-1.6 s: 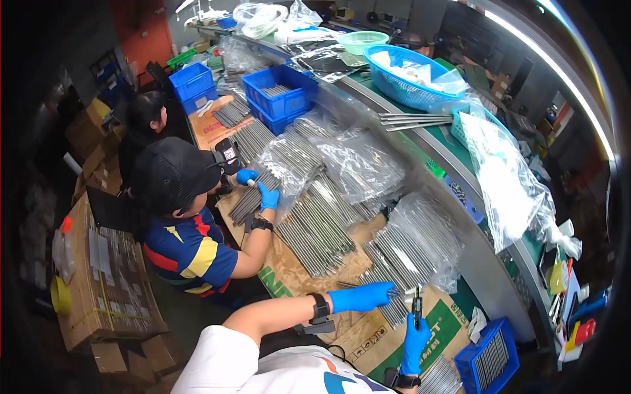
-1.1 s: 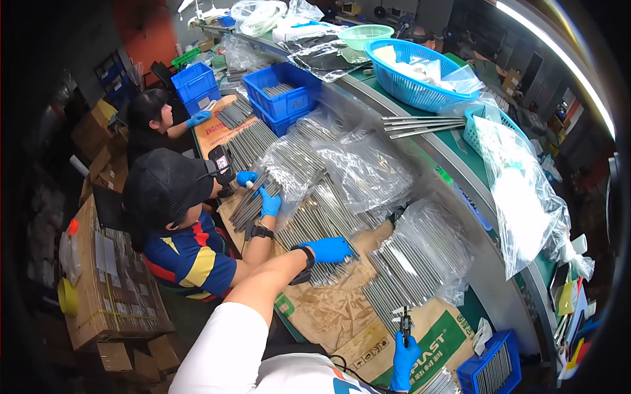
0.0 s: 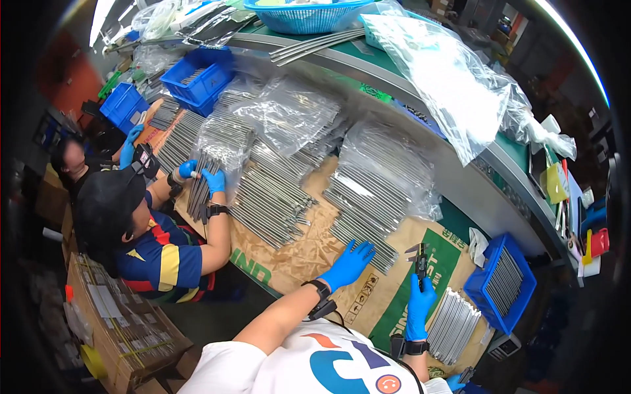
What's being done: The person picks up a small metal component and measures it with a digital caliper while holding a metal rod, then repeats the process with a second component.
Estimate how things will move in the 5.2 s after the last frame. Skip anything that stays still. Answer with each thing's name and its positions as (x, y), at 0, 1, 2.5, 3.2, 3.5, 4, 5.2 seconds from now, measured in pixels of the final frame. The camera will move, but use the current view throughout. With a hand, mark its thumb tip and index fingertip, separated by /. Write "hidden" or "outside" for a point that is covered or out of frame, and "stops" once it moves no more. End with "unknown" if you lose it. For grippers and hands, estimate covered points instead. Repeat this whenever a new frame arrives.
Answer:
digital caliper: (421, 265) (412, 270) (342, 244) (386, 234) (424, 237) (356, 247) (338, 252)
bunch of metal rods: (363, 250) (357, 259) (343, 296) (331, 299) (327, 285) (303, 261) (294, 266)
single metal rod: hidden hidden hidden (358, 272) (371, 263) hidden hidden
left hand: (361, 264)/(371, 251) (356, 263)/(362, 255) (341, 301)/(349, 303) (332, 310)/(339, 307) (334, 294)/(339, 290) (316, 262)/(321, 253) (304, 265)/(306, 255)
right hand: (413, 277)/(414, 281) (406, 282)/(406, 286) (338, 256)/(344, 259) (375, 237)/(373, 243) (412, 237)/(406, 241) (351, 256)/(349, 247) (341, 265)/(346, 256)

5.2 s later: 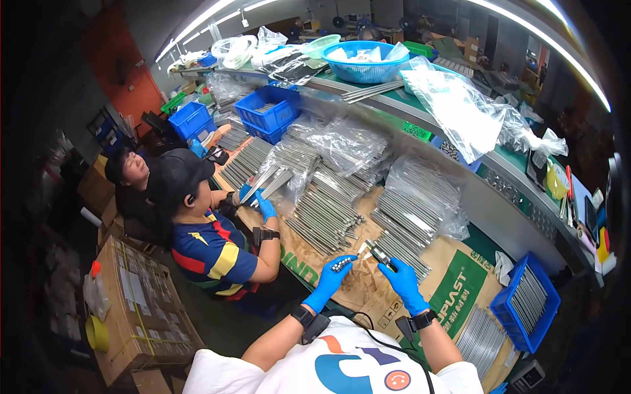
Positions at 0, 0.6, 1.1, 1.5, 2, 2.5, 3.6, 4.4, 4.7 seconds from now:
digital caliper: (380, 255) (370, 255) (376, 256) (373, 244) (370, 249) (371, 254) (367, 254) (367, 244) (354, 246)
bunch of metal rods: (341, 265) (340, 263) (339, 267) (336, 273) (342, 265) (343, 267) (340, 268) (345, 267) (357, 274)
left hand: (350, 265)/(353, 257) (350, 263)/(348, 255) (350, 265)/(349, 254) (346, 269)/(342, 252) (353, 265)/(349, 252) (354, 267)/(351, 253) (351, 268)/(345, 253) (355, 268)/(352, 250) (364, 272)/(362, 257)
right hand: (382, 265)/(386, 261) (373, 269)/(383, 267) (379, 269)/(391, 268) (375, 259)/(389, 257) (373, 262)/(386, 263) (374, 268)/(388, 268) (369, 268)/(383, 269) (368, 259)/(378, 257) (354, 260)/(361, 258)

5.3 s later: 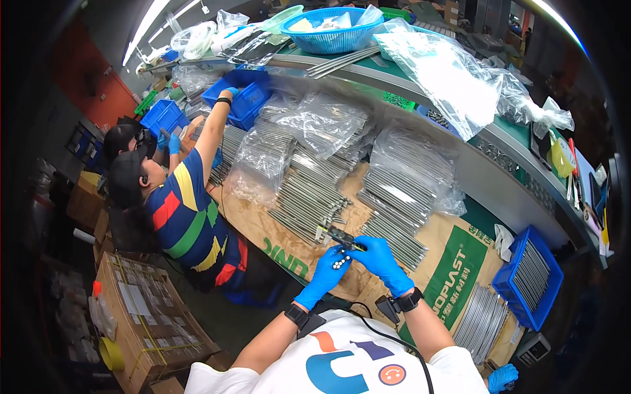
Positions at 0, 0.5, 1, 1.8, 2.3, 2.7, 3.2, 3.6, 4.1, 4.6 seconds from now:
digital caliper: (341, 237) (364, 239) (364, 240) (365, 239) (366, 237) (365, 237) (363, 237) (366, 237) (352, 234) (352, 246)
bunch of metal rods: (341, 262) (337, 260) (338, 260) (339, 260) (338, 259) (338, 260) (338, 259) (333, 264) (324, 269) (324, 263)
right hand: (345, 249)/(352, 244) (365, 252)/(380, 256) (365, 255)/(382, 255) (367, 254)/(382, 252) (366, 252)/(381, 251) (367, 253)/(382, 251) (364, 253)/(381, 253) (369, 253)/(387, 252) (354, 250)/(375, 250) (354, 262)/(371, 260)

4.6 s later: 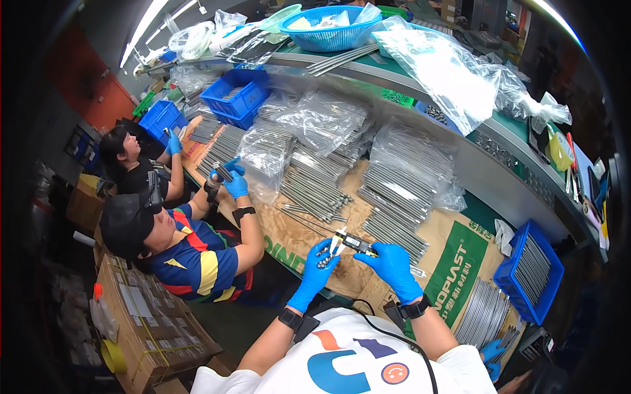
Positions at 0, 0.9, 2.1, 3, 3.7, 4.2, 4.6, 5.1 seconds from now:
digital caliper: (354, 242) (361, 233) (358, 244) (360, 232) (367, 238) (375, 237) (352, 233) (356, 248)
left hand: (338, 258)/(330, 240) (338, 267)/(329, 246) (338, 263)/(333, 245) (332, 255)/(326, 241) (347, 254)/(343, 237) (342, 268)/(339, 243) (338, 263)/(331, 240) (344, 258)/(334, 240)
right hand: (356, 258)/(373, 255) (364, 250)/(383, 248) (360, 260)/(379, 259) (362, 249)/(381, 248) (369, 254)/(388, 254) (377, 255)/(397, 254) (351, 250)/(370, 250) (357, 265)/(375, 264)

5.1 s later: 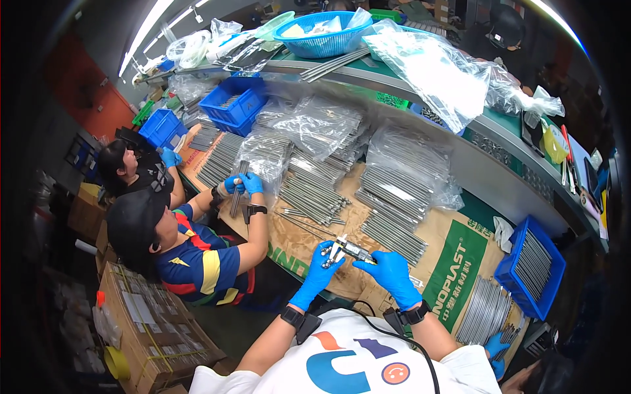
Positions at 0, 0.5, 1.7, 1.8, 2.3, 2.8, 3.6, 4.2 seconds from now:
digital caliper: (354, 250) (363, 247) (350, 249) (349, 249) (362, 242) (353, 231) (357, 253) (359, 229)
right hand: (355, 266)/(373, 265) (364, 264)/(386, 263) (352, 263)/(372, 262) (352, 264)/(372, 263) (366, 259)/(385, 257) (351, 247)/(370, 247) (358, 269)/(377, 268) (363, 246)/(382, 243)

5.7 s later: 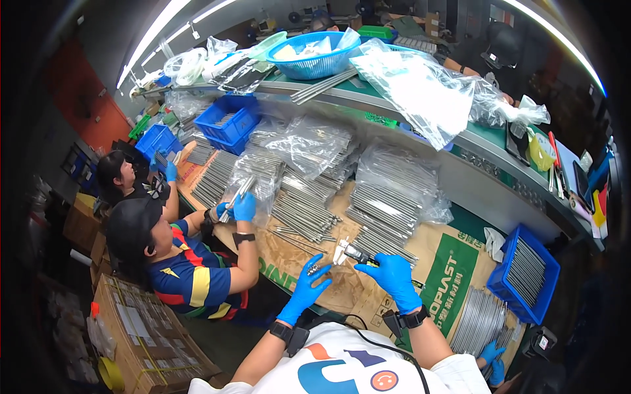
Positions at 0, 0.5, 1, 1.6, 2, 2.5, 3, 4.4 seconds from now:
digital caliper: (355, 253) (395, 241) (392, 257) (385, 265) (377, 275) (386, 285) (383, 287) (364, 255)
bunch of metal rods: (314, 273) (362, 250) (319, 234) hidden hidden hidden hidden hidden
bunch of metal rods: hidden hidden hidden hidden (380, 260) (380, 260) (378, 264) (336, 267)
left hand: (331, 281)/(330, 263) (361, 259)/(363, 250) (329, 232)/(333, 227) (313, 254)/(300, 244) (309, 257)/(298, 244) (374, 268)/(383, 259) (375, 265)/(379, 261) (347, 267)/(349, 260)
right hand: (358, 270)/(378, 268) (392, 252)/(403, 259) (391, 266)/(403, 274) (383, 276)/(396, 282) (377, 285)/(389, 289) (385, 297)/(395, 299) (382, 298)/(394, 300) (359, 272)/(359, 266)

